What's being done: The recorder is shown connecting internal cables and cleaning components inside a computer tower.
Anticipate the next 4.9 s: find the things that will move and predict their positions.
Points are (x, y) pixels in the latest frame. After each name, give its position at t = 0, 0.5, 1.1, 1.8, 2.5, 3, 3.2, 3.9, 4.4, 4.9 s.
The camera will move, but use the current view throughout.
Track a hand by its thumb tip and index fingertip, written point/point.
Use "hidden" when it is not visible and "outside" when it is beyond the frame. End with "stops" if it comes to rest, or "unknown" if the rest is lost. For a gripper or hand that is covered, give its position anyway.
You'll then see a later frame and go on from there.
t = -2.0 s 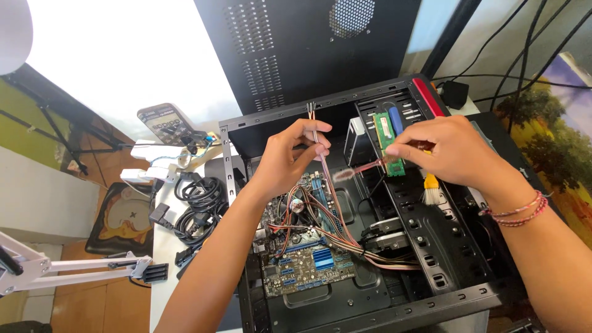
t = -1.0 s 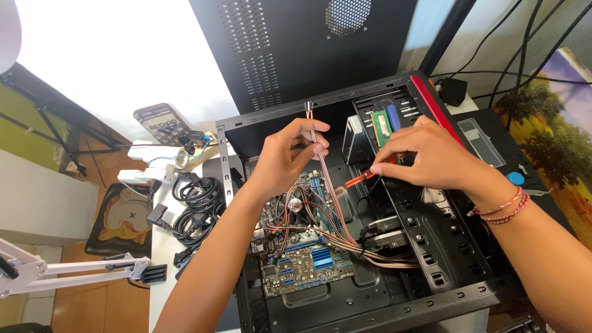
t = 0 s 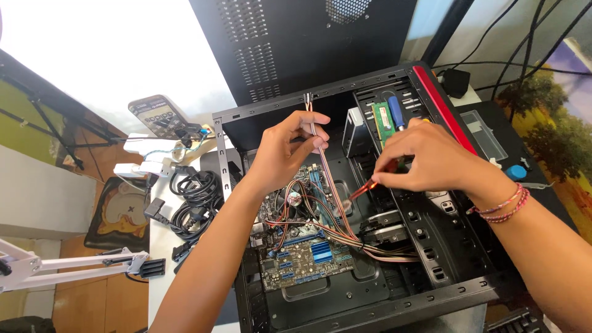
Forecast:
red toothbrush: (372, 183) (370, 189) (368, 183) (367, 199) (376, 182) (378, 173) (386, 170) (369, 171) (371, 181) (370, 179)
right hand: (378, 183)/(379, 175) (372, 191)/(377, 181) (373, 183)/(378, 177) (369, 203)/(377, 192) (368, 197)/(378, 181) (383, 179)/(387, 170) (389, 167)/(394, 159) (377, 168)/(378, 166) (380, 177)/(374, 172) (380, 174)/(377, 167)

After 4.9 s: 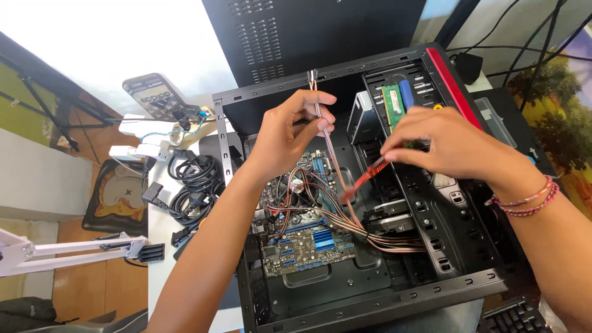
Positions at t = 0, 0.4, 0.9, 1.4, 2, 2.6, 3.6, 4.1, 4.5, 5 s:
red toothbrush: (378, 166) (379, 166) (375, 157) (377, 144) (428, 78) (447, 106) (442, 53) stops
yellow cleaning brush: (438, 108) (438, 108) (438, 108) (438, 108) (438, 108) (438, 108) (470, 87) (403, 105) (406, 109) (403, 110)
left hand: (328, 121)/(332, 101) (328, 123)/(333, 102) (328, 123)/(333, 102) (328, 124)/(333, 103) (327, 125)/(334, 103) (338, 132)/(348, 127) (346, 140)/(346, 140) (348, 144)/(351, 145) (353, 147)/(350, 150) (347, 146)/(347, 153)
right hand: (388, 161)/(386, 154) (391, 161)/(388, 155) (391, 151)/(388, 143) (392, 139)/(390, 131) (452, 80)/(443, 74) (424, 129)/(433, 123) (451, 97)/(475, 84) (390, 114)/(397, 104) (405, 113)/(417, 94) (398, 115)/(406, 98)

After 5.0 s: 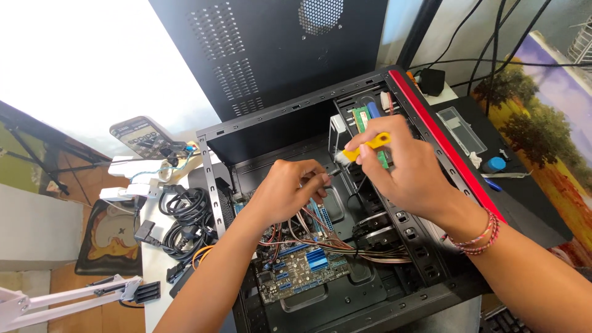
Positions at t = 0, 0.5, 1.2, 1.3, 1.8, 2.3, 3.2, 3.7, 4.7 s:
yellow cleaning brush: (363, 149) (355, 158) (359, 148) (362, 144) (370, 151) (368, 148) (359, 157) (362, 154) (367, 145)
right hand: (362, 149)/(367, 133) (356, 156)/(363, 145) (365, 140)/(370, 129) (371, 133)/(374, 121) (369, 139)/(374, 131) (373, 134)/(380, 126) (363, 151)/(361, 142) (370, 147)/(367, 132) (373, 132)/(372, 123)

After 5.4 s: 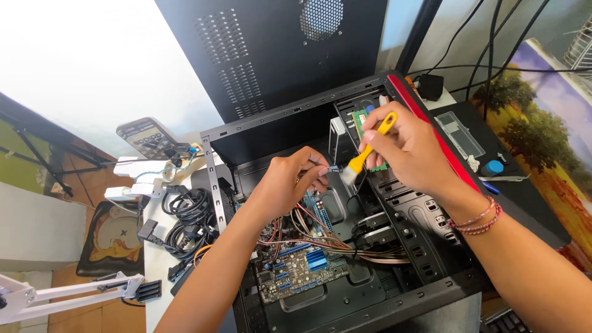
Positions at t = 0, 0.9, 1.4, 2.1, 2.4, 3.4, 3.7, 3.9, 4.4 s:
yellow cleaning brush: (368, 149) (366, 141) (374, 136) (394, 146) (414, 189) (417, 220) (416, 230) stops
bundle of thin multicoloured connector wires: (314, 177) (314, 175) (312, 175) (309, 173) (308, 176) (314, 181) (314, 192) (313, 206) (304, 226)
left hand: (324, 169)/(323, 169) (323, 170)/(324, 168) (323, 169)/(323, 168) (322, 169)/(323, 166) (321, 171)/(323, 171) (330, 185)/(329, 174) (333, 198)/(326, 170) (330, 202)/(304, 194) (303, 219)/(305, 208)
right hand: (369, 136)/(368, 130) (372, 132)/(369, 125) (382, 122)/(380, 114) (387, 126)/(384, 104) (398, 170)/(409, 166) (409, 195)/(426, 188) (354, 206)/(350, 179) (337, 207)/(332, 187) (328, 208)/(318, 199)

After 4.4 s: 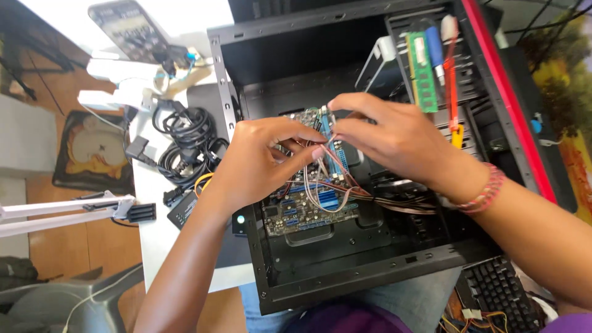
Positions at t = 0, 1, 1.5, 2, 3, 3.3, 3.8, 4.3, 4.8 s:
bundle of thin multicoloured connector wires: (321, 159) (296, 163) (284, 152) (284, 140) (320, 176) (318, 173) (324, 179) stops
left hand: (321, 150)/(325, 138) (298, 161)/(294, 133) (285, 140)/(264, 74) (288, 112)/(295, 98) (312, 169)/(319, 155) (303, 147)/(314, 117) (291, 165)/(315, 148) (294, 161)/(320, 145) (291, 160)/(320, 145)
right hand: (350, 139)/(341, 128) (324, 163)/(331, 147) (339, 133)/(349, 130) (351, 118)/(330, 124) (336, 228)/(340, 222) (345, 227)/(350, 221) (351, 223)/(354, 220) (356, 221)/(361, 218) (356, 223)/(362, 217)

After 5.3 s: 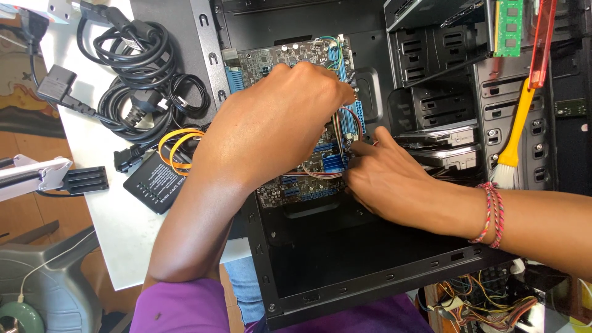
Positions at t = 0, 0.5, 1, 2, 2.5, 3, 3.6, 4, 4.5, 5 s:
bundle of thin multicoloured connector wires: (338, 137) (337, 139) (341, 136) (298, 164) (291, 162) stops
left hand: (306, 111)/(347, 91) (302, 115)/(347, 95) (323, 123)/(348, 105) (326, 119)/(336, 111) (310, 130)/(321, 113) (295, 137)/(321, 111) (293, 140)/(318, 112) (293, 140)/(318, 112) (292, 130)/(318, 109) (296, 129)/(318, 110)
right hand: (359, 192)/(369, 187) (364, 191)/(374, 188) (364, 185)/(334, 181) (361, 189)/(345, 179) (356, 185)/(354, 180) (358, 184)/(355, 181) (353, 185)/(355, 180) (353, 187)/(358, 182) (350, 194)/(350, 188) (351, 193)/(358, 186)

